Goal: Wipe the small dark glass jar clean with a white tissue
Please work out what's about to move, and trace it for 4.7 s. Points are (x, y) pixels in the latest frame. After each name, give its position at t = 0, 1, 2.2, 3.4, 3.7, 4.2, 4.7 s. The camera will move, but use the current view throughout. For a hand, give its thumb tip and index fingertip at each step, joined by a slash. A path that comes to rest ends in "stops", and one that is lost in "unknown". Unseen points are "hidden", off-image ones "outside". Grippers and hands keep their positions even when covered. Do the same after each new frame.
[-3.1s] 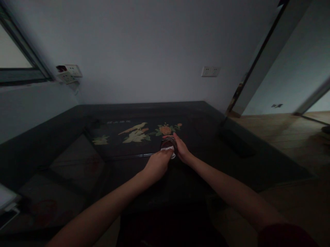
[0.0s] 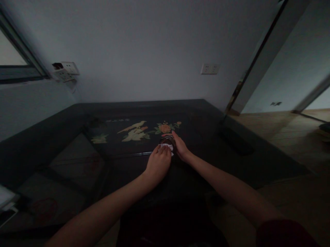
white tissue: (168, 147) (170, 139) (170, 146) (174, 146) (171, 140) (170, 147) (173, 142)
left hand: (168, 155)/(171, 150) (169, 149)/(173, 141) (169, 153)/(170, 154) (172, 154)/(174, 152) (172, 155)/(176, 143) (169, 154)/(170, 155) (170, 151)/(176, 144)
right hand: (172, 131)/(163, 136) (175, 131)/(169, 135) (172, 130)/(166, 137) (174, 130)/(167, 136) (175, 131)/(170, 135) (172, 131)/(166, 138) (174, 131)/(170, 135)

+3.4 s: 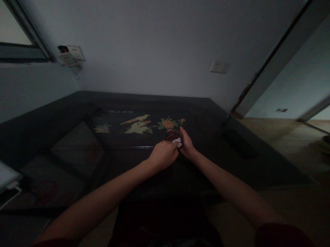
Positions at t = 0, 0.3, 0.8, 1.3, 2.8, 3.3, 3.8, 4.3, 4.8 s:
white tissue: (177, 142) (175, 136) (174, 143) (177, 139) (180, 141) (172, 142) (172, 142) (173, 136) (175, 142)
left hand: (175, 150)/(177, 148) (175, 151)/(180, 140) (172, 150)/(173, 151) (174, 147)/(180, 140) (174, 149)/(177, 147) (171, 149)/(174, 144) (172, 150)/(173, 148) (173, 146)/(179, 140) (172, 149)/(175, 150)

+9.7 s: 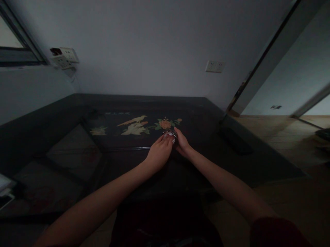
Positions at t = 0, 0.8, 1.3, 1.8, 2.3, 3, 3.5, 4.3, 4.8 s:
small dark glass jar: (172, 134) (170, 135) (170, 136) (174, 135) (178, 130) stops
white tissue: (170, 136) (171, 137) (168, 138) (169, 137) (162, 131) (170, 147) (172, 147) (170, 146) (174, 150)
left hand: (169, 146)/(173, 139) (169, 145)/(176, 144) (168, 148)/(171, 142) (164, 138)/(169, 139) (159, 132)/(160, 128) (163, 149)/(174, 143) (164, 148)/(171, 147) (175, 157)/(175, 157) (177, 160)/(178, 161)
right hand: (174, 128)/(170, 132) (174, 128)/(169, 131) (173, 128)/(167, 133) (175, 127)/(169, 131) (186, 121)/(178, 123) (186, 121)/(177, 123) stops

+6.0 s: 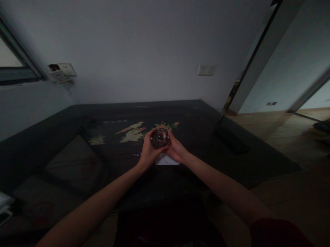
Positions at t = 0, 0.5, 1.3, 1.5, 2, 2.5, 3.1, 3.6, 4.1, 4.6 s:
small dark glass jar: (160, 138) (164, 139) (163, 139) (158, 143) (164, 151) (164, 148) (153, 140) (156, 142) (153, 141) (153, 140)
white tissue: (167, 160) (167, 160) (167, 160) (169, 156) (170, 162) (170, 139) (158, 133) (161, 136) (160, 134) (164, 136)
left hand: (167, 146)/(155, 130) (159, 135)/(160, 134) (158, 133)/(164, 134) (151, 137)/(160, 138) (159, 145)/(165, 144) (159, 146)/(162, 141) (150, 138)/(153, 136) (149, 137)/(156, 137) (153, 139)/(156, 137) (154, 139)/(154, 137)
right hand: (167, 131)/(159, 133) (166, 132)/(162, 132) (172, 125)/(170, 129) (168, 142)/(169, 140) (169, 150)/(169, 152) (169, 137)/(168, 135) (162, 138)/(156, 132) (169, 129)/(163, 137) (159, 147)/(158, 130) (162, 137)/(158, 129)

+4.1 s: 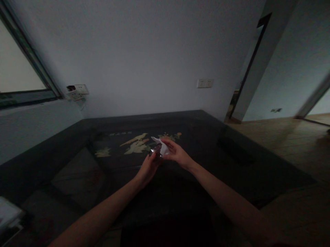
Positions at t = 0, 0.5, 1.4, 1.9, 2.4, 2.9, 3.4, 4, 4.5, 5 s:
white tissue: (162, 146) (166, 148) (169, 148) (166, 145) (166, 147) (167, 147) (166, 152) (167, 153) stops
left hand: (156, 151)/(159, 148) (157, 151)/(157, 148) (157, 152)/(162, 150) (160, 153)/(160, 150) (155, 151)/(161, 151) (162, 157)/(163, 153) (163, 158)/(166, 157) (163, 156)/(165, 153) (165, 159)/(166, 154) (164, 159)/(166, 153)
right hand: (162, 158)/(161, 141) (164, 149)/(161, 140) (172, 141)/(162, 146) (168, 145)/(161, 140) (165, 148)/(162, 140) (168, 145)/(161, 144) (165, 149)/(160, 145) (165, 146)/(160, 145) (165, 150)/(160, 148) (165, 149)/(160, 149)

